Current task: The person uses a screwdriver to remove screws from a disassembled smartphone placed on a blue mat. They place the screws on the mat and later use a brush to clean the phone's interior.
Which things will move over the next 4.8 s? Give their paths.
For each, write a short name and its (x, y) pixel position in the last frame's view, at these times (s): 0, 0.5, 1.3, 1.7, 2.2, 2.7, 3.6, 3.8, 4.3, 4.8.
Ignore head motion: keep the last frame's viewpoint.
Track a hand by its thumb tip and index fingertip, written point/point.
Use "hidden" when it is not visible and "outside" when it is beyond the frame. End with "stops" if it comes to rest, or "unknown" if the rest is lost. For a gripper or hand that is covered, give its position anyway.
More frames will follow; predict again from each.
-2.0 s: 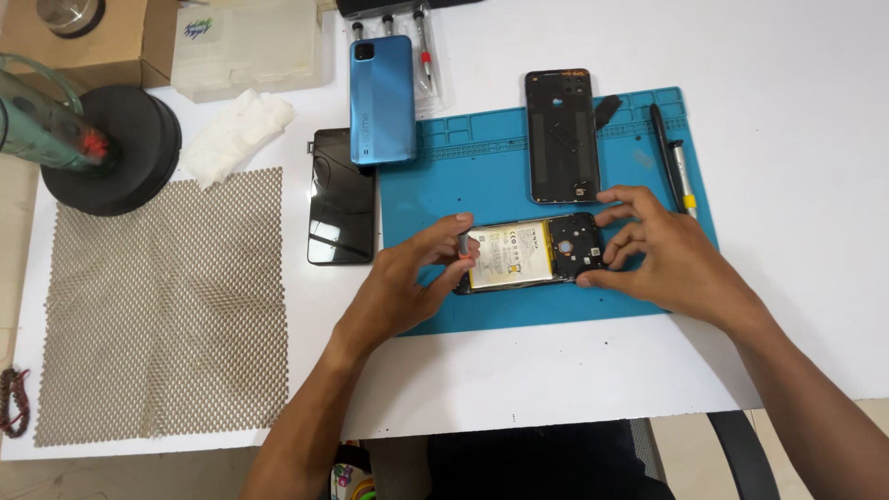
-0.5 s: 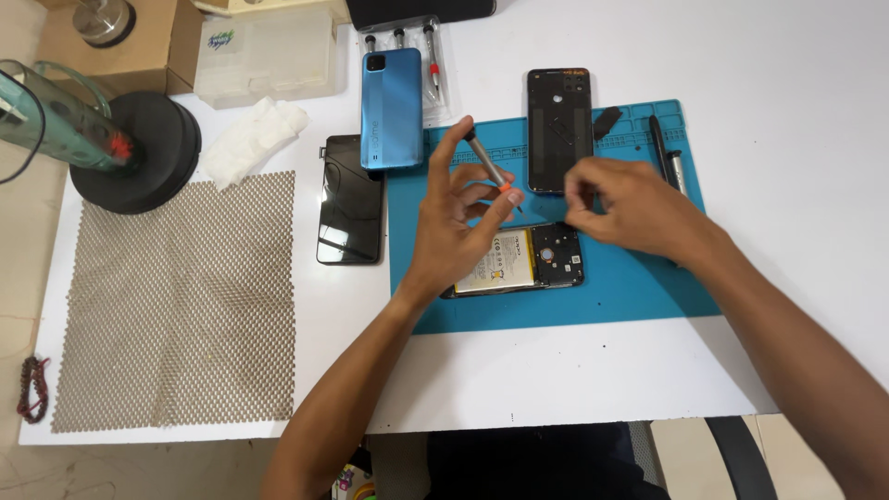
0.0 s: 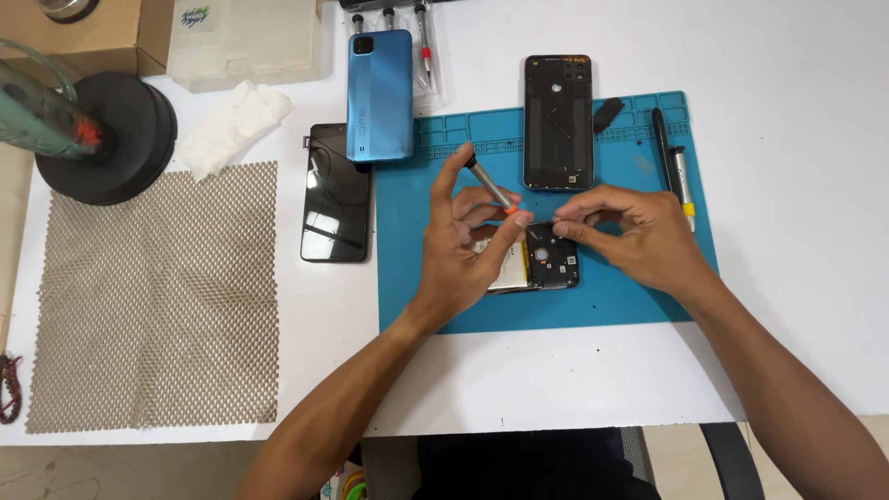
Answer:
silver precision screwdriver with orange band: (495, 190) (488, 191) (501, 201) (535, 239) (541, 252) (551, 259) (554, 248) stops
left hand: (520, 222)/(464, 146) (516, 223)/(454, 150) (521, 230)/(469, 161) (539, 270)/(540, 204) (537, 277)/(556, 226) (549, 289)/(565, 245) (551, 273)/(573, 225) (553, 280)/(573, 231) (549, 292)/(562, 242) (552, 280)/(571, 230)
right hand: (562, 233)/(560, 217) (552, 243)/(543, 224) (553, 242)/(544, 217) (573, 284)/(536, 221) (582, 290)/(540, 218) (560, 278)/(547, 202) (596, 180)/(600, 169) (590, 179)/(595, 171) (585, 169)/(603, 160) (600, 234)/(605, 223)

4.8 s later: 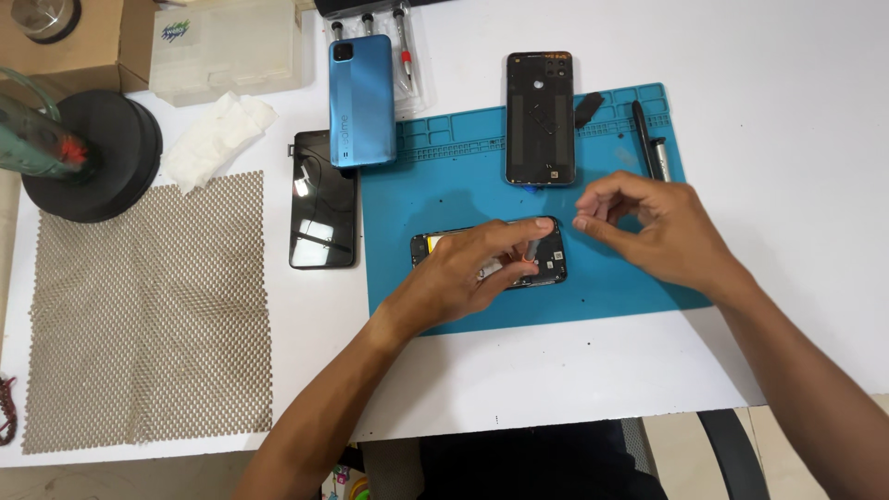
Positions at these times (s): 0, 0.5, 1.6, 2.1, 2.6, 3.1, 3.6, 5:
silver precision screwdriver with orange band: (533, 247) (503, 200) (553, 226) (560, 231) (566, 237) (567, 234) (572, 233) (471, 172)
left hand: (534, 276)/(548, 226) (521, 228)/(476, 158) (557, 254)/(554, 194) (561, 261)/(566, 205) (564, 263)/(578, 213) (570, 262)/(574, 212) (566, 254)/(583, 221) (488, 188)/(441, 127)
right hand: (580, 229)/(584, 218) (568, 248)/(566, 225) (586, 262)/(582, 234) (589, 266)/(581, 228) (590, 266)/(581, 219) (573, 257)/(580, 204) (565, 264)/(564, 195) (555, 159)/(556, 147)

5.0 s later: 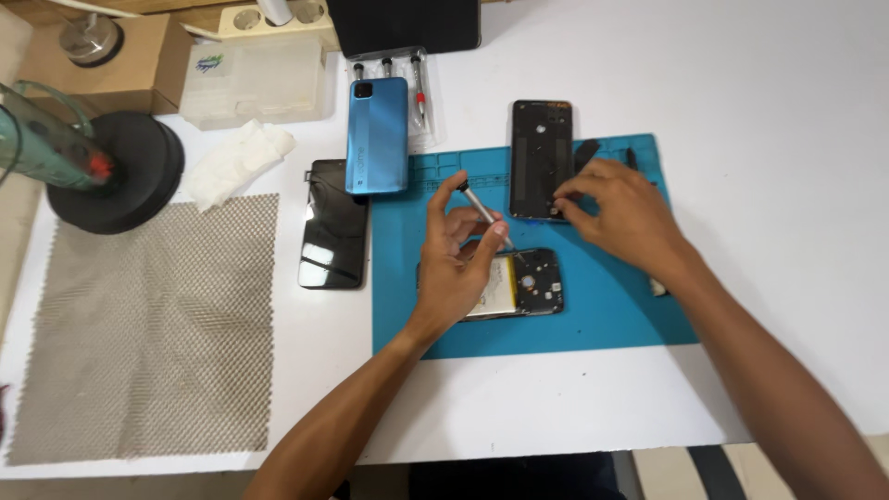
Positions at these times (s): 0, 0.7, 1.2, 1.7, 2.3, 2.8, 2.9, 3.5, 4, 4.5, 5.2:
silver precision screwdriver with orange band: (486, 215) (484, 217) (486, 217) (483, 215) (469, 211) (475, 214) (475, 214) (506, 223) (544, 239) (557, 244) (570, 249)
left hand: (501, 230)/(460, 174) (502, 234)/(464, 177) (503, 236)/(464, 178) (503, 235)/(463, 178) (487, 224)/(432, 173) (495, 231)/(443, 181) (497, 231)/(445, 181) (522, 248)/(484, 187) (549, 266)/(543, 208) (558, 272)/(558, 215) (563, 277)/(580, 231)
right hand: (562, 208)/(563, 197) (543, 215)/(557, 208) (549, 216)/(553, 204) (542, 213)/(559, 204) (532, 239)/(534, 216) (528, 253)/(528, 226) (529, 252)/(528, 226) (542, 262)/(544, 237) (588, 271)/(568, 244) (599, 274)/(571, 244) (580, 276)/(579, 233)

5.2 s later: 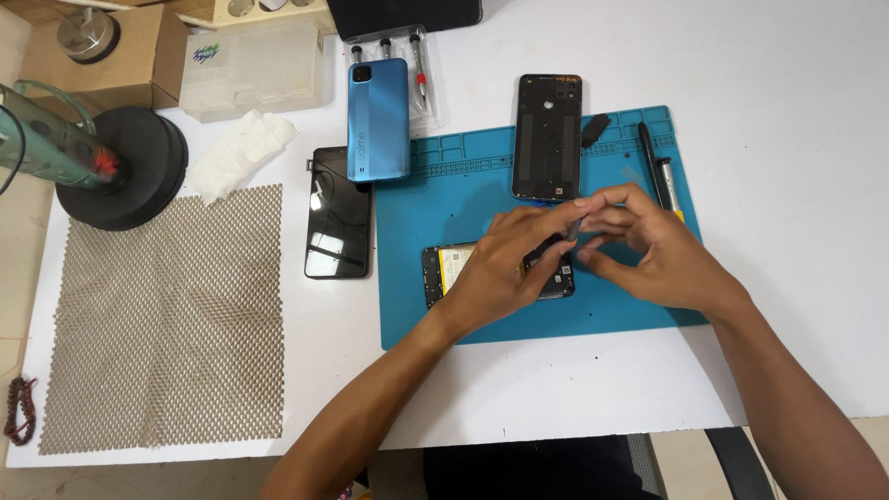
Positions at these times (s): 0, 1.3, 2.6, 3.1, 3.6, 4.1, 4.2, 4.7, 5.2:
silver precision screwdriver with orange band: (575, 229) (573, 226) (457, 186) (458, 186) (461, 189) (461, 186) (466, 189) (497, 208) (506, 213)
left hand: (569, 258)/(586, 209) (576, 252)/(582, 201) (470, 196)/(428, 147) (470, 197)/(430, 148) (469, 197)/(430, 148) (471, 196)/(429, 146) (476, 199)/(431, 145) (520, 231)/(468, 169) (527, 237)/(482, 176)
right hand: (586, 257)/(585, 212) (571, 288)/(572, 199) (561, 193)/(564, 187) (550, 188)/(557, 185) (557, 190)/(562, 188) (558, 215)/(563, 205) (558, 233)/(563, 221) (550, 255)/(553, 218) (549, 257)/(553, 214)

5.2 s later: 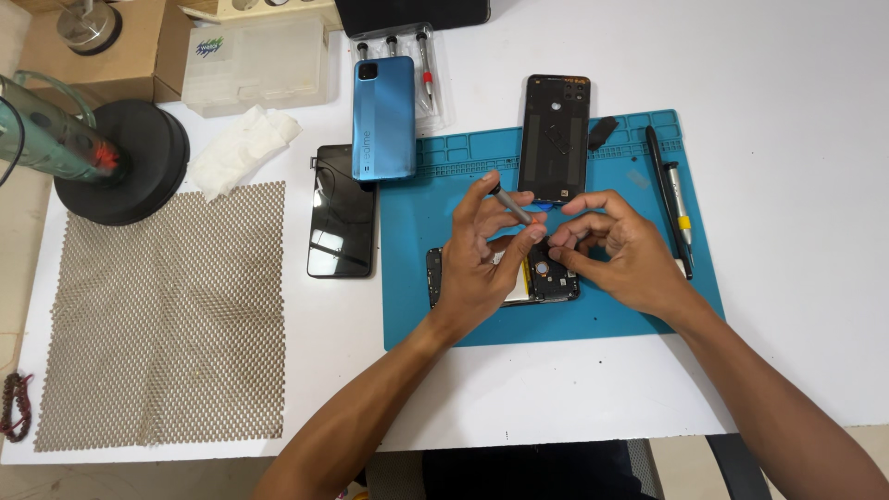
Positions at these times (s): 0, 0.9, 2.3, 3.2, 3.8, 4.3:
silver precision screwdriver with orange band: (517, 211) (571, 196) (560, 194) (543, 188) (552, 197) (554, 195)
left hand: (537, 236)/(493, 173) (572, 227)/(576, 159) (565, 221)/(558, 155) (552, 211)/(523, 142) (555, 222)/(543, 161) (556, 223)/(548, 158)
right hand: (558, 256)/(562, 213) (585, 243)/(583, 203) (583, 241)/(583, 202) (569, 239)/(575, 207) (569, 237)/(578, 199) (570, 245)/(575, 201)

